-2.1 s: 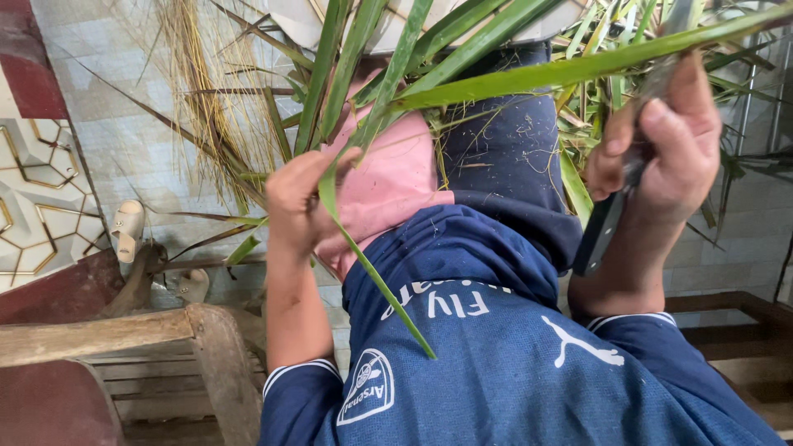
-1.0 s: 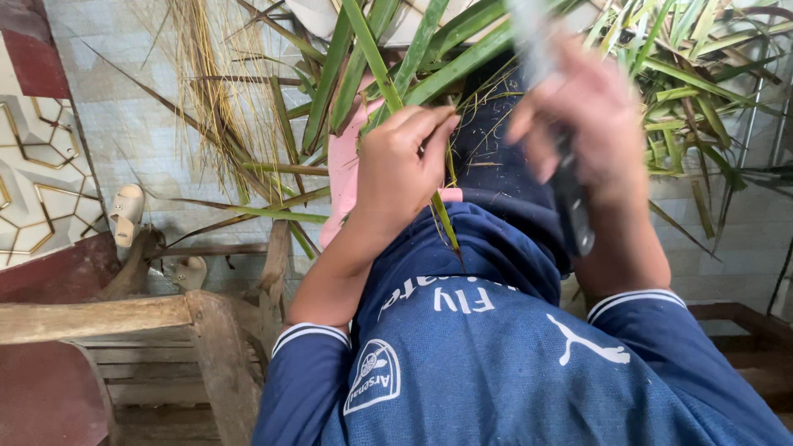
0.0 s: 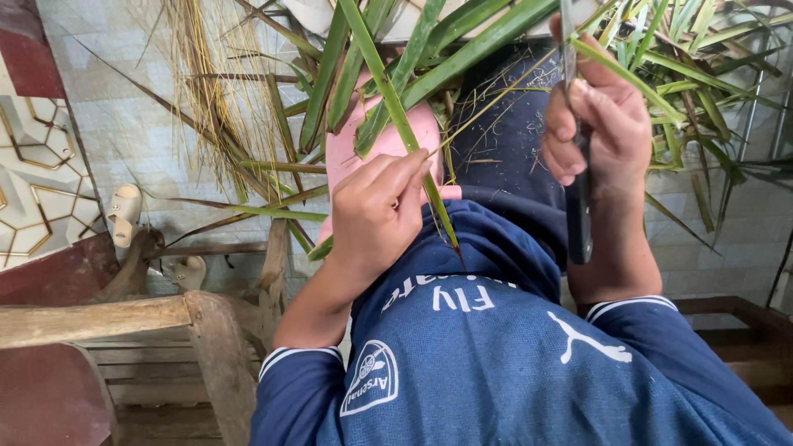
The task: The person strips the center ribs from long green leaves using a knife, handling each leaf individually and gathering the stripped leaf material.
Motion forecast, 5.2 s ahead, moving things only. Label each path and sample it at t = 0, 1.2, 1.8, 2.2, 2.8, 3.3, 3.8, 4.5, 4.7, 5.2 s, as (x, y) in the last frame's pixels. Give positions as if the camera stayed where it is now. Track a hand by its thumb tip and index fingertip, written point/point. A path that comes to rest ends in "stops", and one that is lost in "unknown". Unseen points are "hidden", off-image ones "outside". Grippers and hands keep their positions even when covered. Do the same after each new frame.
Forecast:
black-handled knife: (575, 142) (563, 132) (522, 170) (561, 137) (559, 139) (538, 149) (581, 136) (531, 155) (527, 156) (564, 131)
long green leaf with yellow rib: (508, 92) (520, 97) (519, 90) (524, 89) (520, 107) (517, 99) (517, 97) (530, 114) (531, 112) (524, 105)
left hand: (421, 165)/(428, 157) (438, 160)/(452, 157) (428, 167)/(442, 180) (411, 178)/(427, 183) (433, 170)/(445, 185) (412, 172)/(423, 186) (389, 179)/(400, 193) (444, 174)/(459, 182) (432, 180)/(444, 190) (403, 177)/(419, 187)
right hand: (576, 95)/(563, 24) (559, 113)/(558, 34) (508, 150)/(485, 86) (560, 122)/(576, 46) (557, 126)/(560, 53) (531, 140)/(526, 72) (589, 91)/(599, 15) (525, 160)/(534, 81) (521, 156)/(523, 85) (558, 121)/(568, 42)

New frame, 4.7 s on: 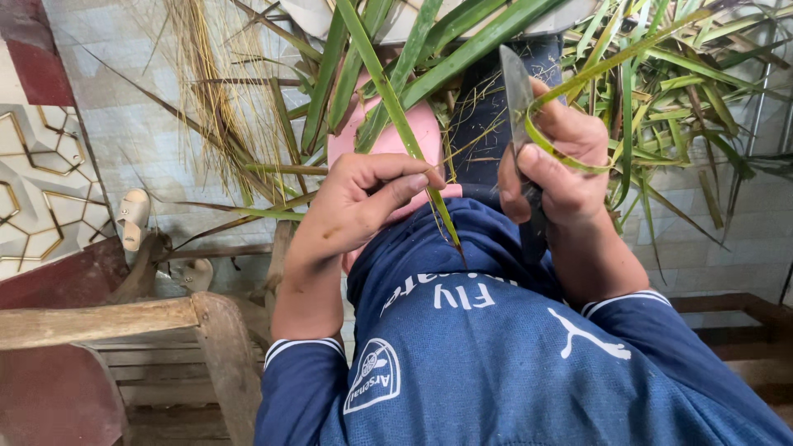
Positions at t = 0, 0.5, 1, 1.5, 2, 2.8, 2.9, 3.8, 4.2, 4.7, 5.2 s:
black-handled knife: (524, 155) (561, 129) (541, 145) (700, 127) (508, 161) (576, 102) (570, 115) (567, 132) (580, 133) (574, 150) (524, 147)
long green leaf with yellow rib: (527, 111) (521, 105) (494, 73) (516, 90) (381, 86) (503, 72) (504, 69) (517, 99) (516, 106) (523, 107) (482, 91)
left hand: (431, 180)/(443, 190) (402, 179)/(419, 188) (391, 161)/(406, 171) (337, 173)/(348, 165) (369, 95)/(368, 79) (422, 137)/(426, 120) (442, 138)/(442, 136) (468, 167)/(466, 165) (453, 186)/(454, 182) (469, 189)/(482, 171) (456, 175)/(463, 158)
right hand: (518, 155)/(518, 85) (556, 120)/(563, 42) (531, 142)/(522, 36) outside/(758, 58) (509, 140)/(455, 118) (595, 38)/outside (568, 58)/(556, 10) (565, 107)/(557, 38) (574, 100)/(583, 23) (563, 114)/(545, 56) (515, 137)/(499, 65)

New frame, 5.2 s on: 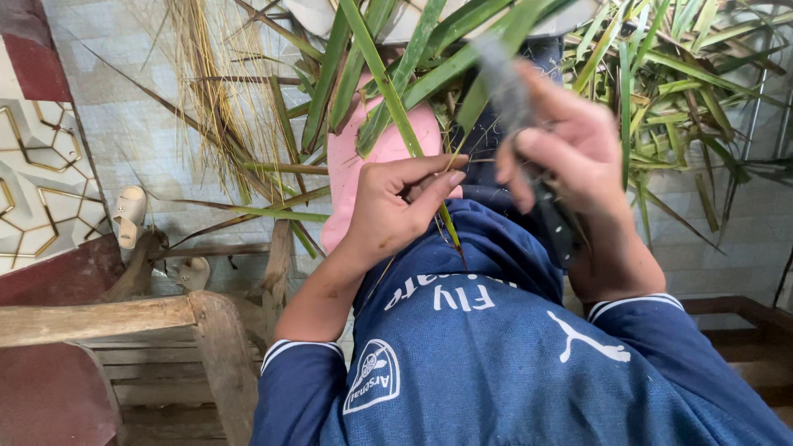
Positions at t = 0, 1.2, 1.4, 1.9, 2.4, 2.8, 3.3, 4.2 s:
black-handled knife: (527, 149) (520, 168) (516, 167) (583, 130) (668, 102) (488, 190) (510, 161) (584, 167)
long green leaf with yellow rib: (486, 93) (496, 127) (494, 119) (502, 117) (465, 91) (472, 106) (459, 115) (153, 76)
left hand: (458, 177)/(465, 159) (459, 170)/(470, 168) (457, 170)/(468, 168) (446, 181)/(457, 187) (416, 186)/(427, 188) (440, 172)/(448, 179) (439, 175)/(449, 163) (178, 135)/(174, 118)
right hand: (518, 139)/(503, 67) (513, 161)/(491, 97) (513, 155)/(487, 92) (574, 90)/(571, 16) (683, 1)/(651, 52) (468, 184)/(439, 124) (499, 150)/(504, 56) (568, 47)/outside

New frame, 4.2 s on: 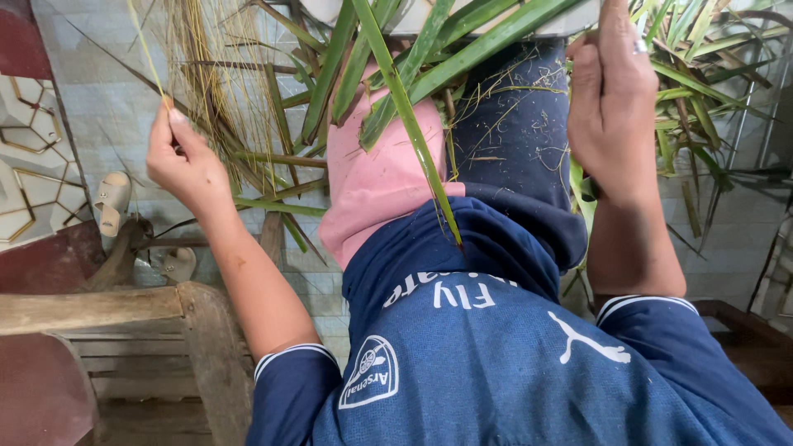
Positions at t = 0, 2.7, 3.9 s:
black-handled knife: (595, 167) hidden (447, 50)
narrow green leaf strip: (405, 109) (717, 78) hidden
long green leaf: hidden (416, 56) (411, 32)
left hand: (171, 116)/(167, 98) outside outside/(370, 1)
right hand: (586, 43)/outside (787, 50)/(761, 60) (417, 57)/(443, 55)

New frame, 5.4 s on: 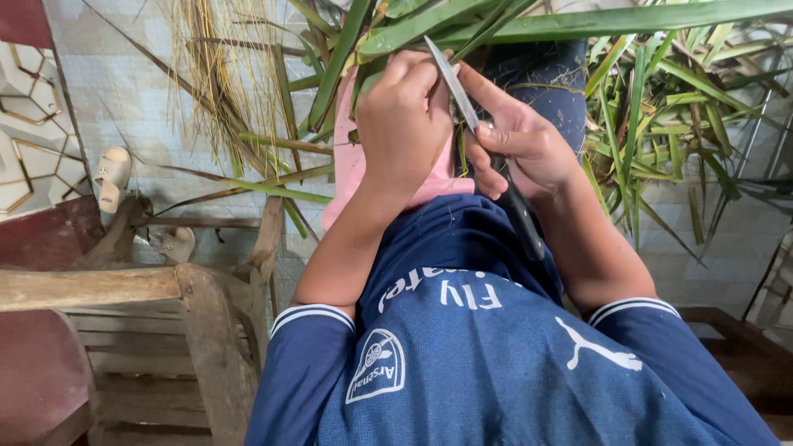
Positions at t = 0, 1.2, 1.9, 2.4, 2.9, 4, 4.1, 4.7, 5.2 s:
black-handled knife: (487, 146) (515, 121) (585, 123) (570, 126) (569, 121) (590, 124) (593, 127) (632, 110) (576, 124)
long green leaf: (486, 35) (527, 41) (541, 61) (534, 60) (533, 67) (532, 82) (529, 85) (512, 83) (516, 107)
left hand: (444, 72)/(441, 76) (470, 103)/(474, 104) (478, 115)/(477, 124) (455, 134)/(467, 125) (423, 151)/(446, 117) (423, 155)/(431, 146) (419, 151)/(427, 149) (404, 148)/(407, 148) (399, 165)/(401, 155)
right hand: (480, 132)/(454, 63) (505, 108)/(499, 50) (568, 69)/(564, 25) (555, 85)/(550, 25) (563, 78)/outside (597, 74)/(594, 19) (602, 74)/(616, 24) (662, 47)/(672, 10) (577, 106)/(558, 69)

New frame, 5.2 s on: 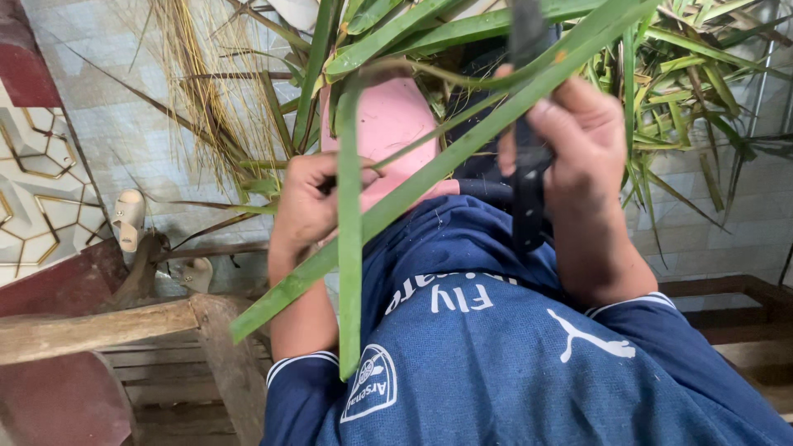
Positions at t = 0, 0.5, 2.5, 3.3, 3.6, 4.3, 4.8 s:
black-handled knife: (529, 124) (523, 135) (777, 77) (568, 73) (699, 10) (461, 166) (472, 155)
long green leaf: (471, 114) (467, 122) (210, 52) (489, 49) (448, 72) (455, 64) (485, 75)
left hand: (374, 182)/(375, 172) (365, 179)/(368, 173) (233, 119)/(243, 123) (414, 126)/(415, 110) (374, 151)/(379, 148) (420, 130)/(415, 136) (435, 143)/(442, 137)
right hand: (527, 107)/(504, 73) (525, 122)/(505, 102) (752, 32)/(769, 26) outside outside (448, 146)/(419, 95) (473, 137)/(445, 94)

